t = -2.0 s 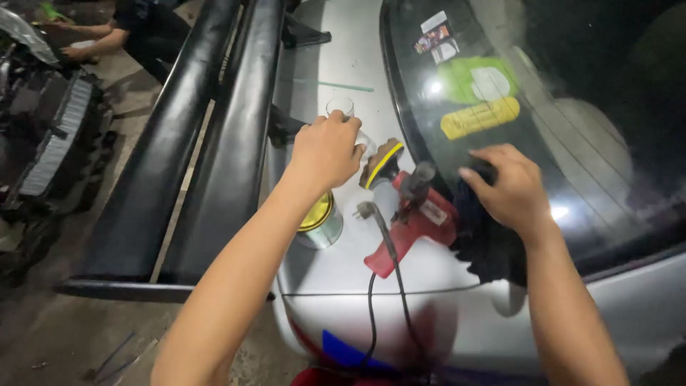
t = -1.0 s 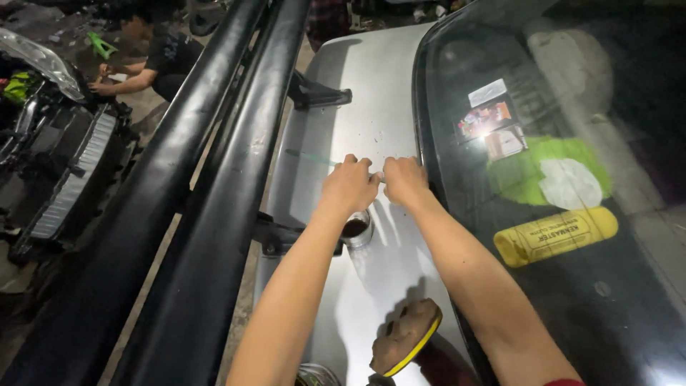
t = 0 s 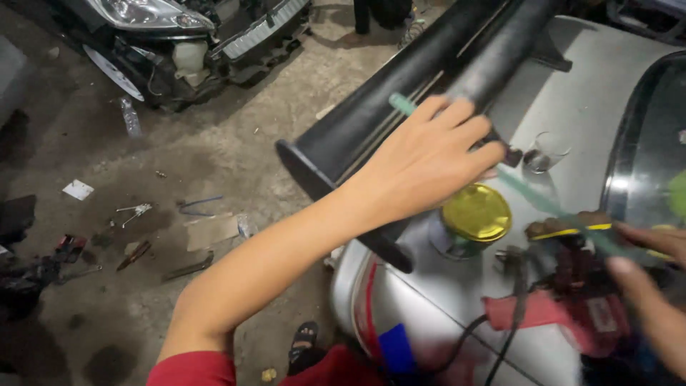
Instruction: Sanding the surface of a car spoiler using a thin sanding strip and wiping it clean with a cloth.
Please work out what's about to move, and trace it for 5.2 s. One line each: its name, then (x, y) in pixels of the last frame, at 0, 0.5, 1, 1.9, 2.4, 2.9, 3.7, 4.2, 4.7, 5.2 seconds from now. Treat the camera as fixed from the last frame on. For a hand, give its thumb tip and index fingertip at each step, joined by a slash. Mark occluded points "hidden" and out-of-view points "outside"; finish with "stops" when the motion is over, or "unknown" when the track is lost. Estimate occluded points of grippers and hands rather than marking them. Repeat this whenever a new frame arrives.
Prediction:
thin mint-green blade strip: (527, 193) (319, 176) (293, 191) (264, 173) (279, 178) (278, 196) (265, 202) stops
left hand: (497, 161)/(482, 157) (337, 168)/(325, 117) (306, 158)/(312, 152) (308, 144)/(322, 152) (314, 150)/(321, 154) (306, 155)/(314, 157) (295, 156)/(301, 157) stops
right hand: (621, 263)/(624, 233) (364, 213)/(364, 207) (338, 214)/(350, 190) (307, 200)/(324, 175) (303, 198)/(324, 178) (292, 196)/(318, 175) (287, 197)/(306, 175) stops

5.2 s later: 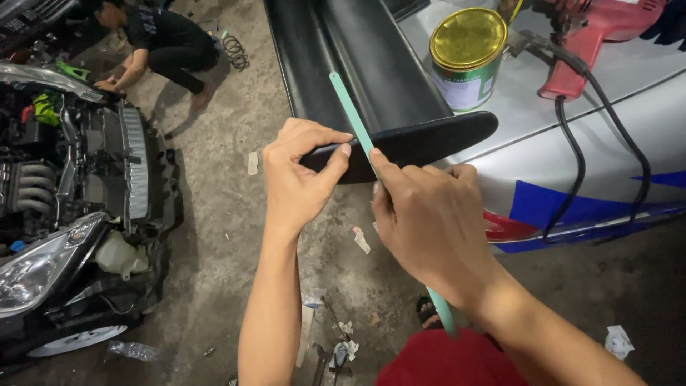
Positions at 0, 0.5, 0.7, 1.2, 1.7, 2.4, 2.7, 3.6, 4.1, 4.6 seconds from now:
thin mint-green blade strip: (387, 193) (391, 195) (393, 196) (396, 199) (404, 206) (413, 205) (416, 203) (415, 196) (426, 202) (431, 203)
left hand: (344, 145)/(351, 145) (343, 144)/(350, 144) (343, 146)/(351, 143) (364, 148)/(364, 151) (365, 148)/(367, 148) (367, 147)/(367, 146) (367, 145)/(367, 145) (379, 144)/(377, 146) (382, 147)/(387, 145) (390, 142)/(393, 140)
right hand: (382, 185)/(372, 153) (384, 186)/(375, 156) (386, 187)/(378, 155) (391, 189)/(379, 150) (391, 186)/(389, 164) (402, 183)/(399, 164) (404, 179)/(401, 161) (409, 186)/(401, 158) (415, 184)/(411, 160) (425, 187)/(419, 163)

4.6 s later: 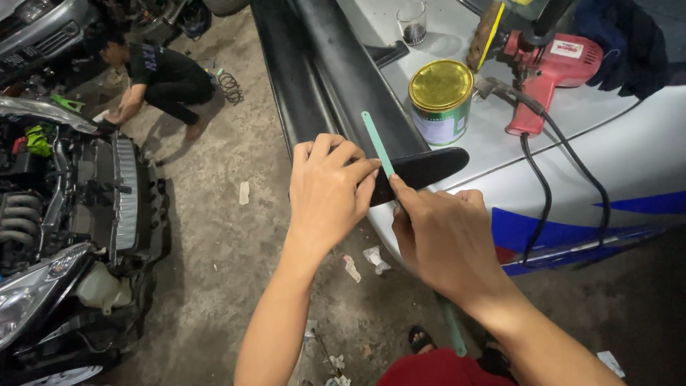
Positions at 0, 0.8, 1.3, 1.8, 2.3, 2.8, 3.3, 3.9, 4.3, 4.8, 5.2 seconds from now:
thin mint-green blade strip: (411, 223) (411, 223) (415, 224) (416, 222) (416, 222) (423, 223) (384, 197) (310, 103) (308, 81) (282, 8) outside
left hand: (373, 170)/(375, 168) (372, 168)/(376, 169) (372, 168)/(380, 164) (373, 166)/(381, 164) (371, 166)/(379, 164) (374, 167)/(377, 166) (334, 166)/(331, 176) (289, 105)/(296, 96) (278, 78)/(287, 54) (268, 27)/(275, 2) outside
right hand: (404, 209)/(399, 188) (403, 209)/(401, 189) (411, 204)/(406, 186) (407, 204)/(404, 187) (406, 204)/(404, 187) (417, 209)/(412, 183) (377, 186)/(359, 159) (289, 91)/(295, 70) (290, 60)/(308, 50) outside outside

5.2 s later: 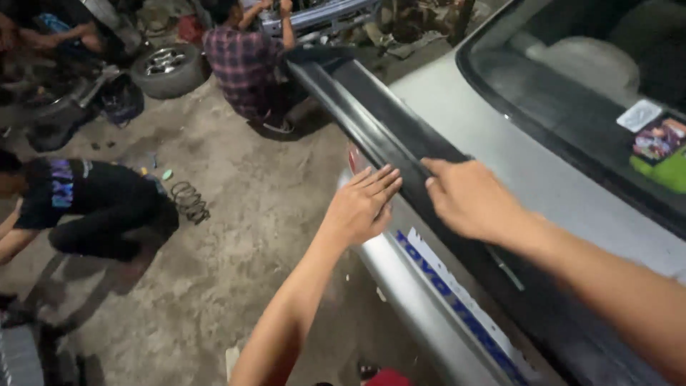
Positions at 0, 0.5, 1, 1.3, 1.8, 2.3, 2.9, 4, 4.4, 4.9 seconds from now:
thin mint-green blade strip: (450, 200) (376, 144) (331, 122) (319, 103) (298, 97) (289, 99) (285, 98) (284, 99) (286, 97) (292, 102)
left hand: (391, 205)/(402, 182) (333, 137)/(345, 122) (314, 101)/(319, 99) (307, 89)/(312, 90) (292, 79)/(288, 77) (298, 79)/(303, 82) (299, 82)/(304, 85) (300, 79)/(304, 85) (295, 72)/(307, 67) (307, 90)/(311, 89)
right hand: (432, 178)/(429, 163) (362, 130)/(367, 127) (329, 115)/(345, 103) (317, 103)/(331, 90) (296, 97)/(313, 88) (285, 98)/(302, 95) (285, 96)/(302, 91) (284, 94)/(302, 95) (285, 95)/(301, 93) (288, 102)/(301, 98)

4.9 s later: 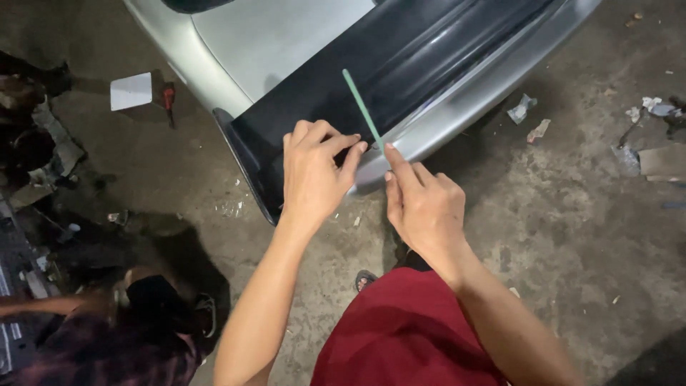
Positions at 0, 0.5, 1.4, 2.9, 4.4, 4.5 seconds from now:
thin mint-green blade strip: (393, 166) (386, 168) (390, 173) (387, 177) outside outside
left hand: (363, 147)/(359, 141) (363, 142)/(363, 141) (361, 142)/(363, 140) (368, 142)/(365, 142) outside outside
right hand: (392, 175)/(385, 151) (388, 175)/(379, 154) (389, 176)/(386, 152) (389, 177)/(382, 158) outside outside

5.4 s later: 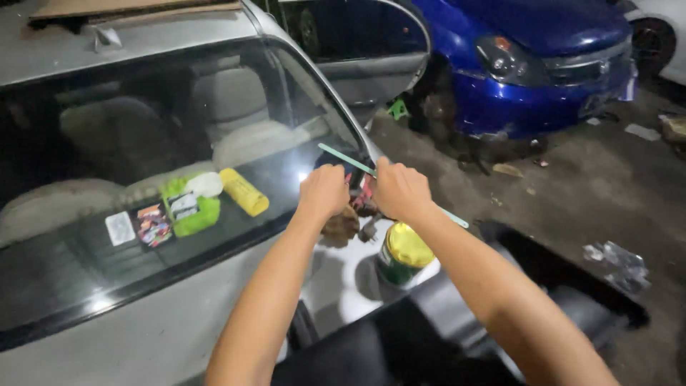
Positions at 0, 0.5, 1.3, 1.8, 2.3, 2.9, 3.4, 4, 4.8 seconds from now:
thin mint-green blade strip: (391, 183) (371, 160) (393, 108) (492, 283) outside outside outside outside outside
navy and black cloth: (341, 169) (338, 166) (334, 127) (405, 382) outside outside outside outside outside
left hand: (343, 185)/(338, 181) (335, 187)/(339, 159) (336, 101)/(330, 107) (477, 309)/(476, 298) outside outside outside outside outside
right hand: (370, 178)/(386, 178) (358, 151)/(358, 163) (365, 120)/(375, 110) (490, 363)/(442, 316) outside outside outside stops

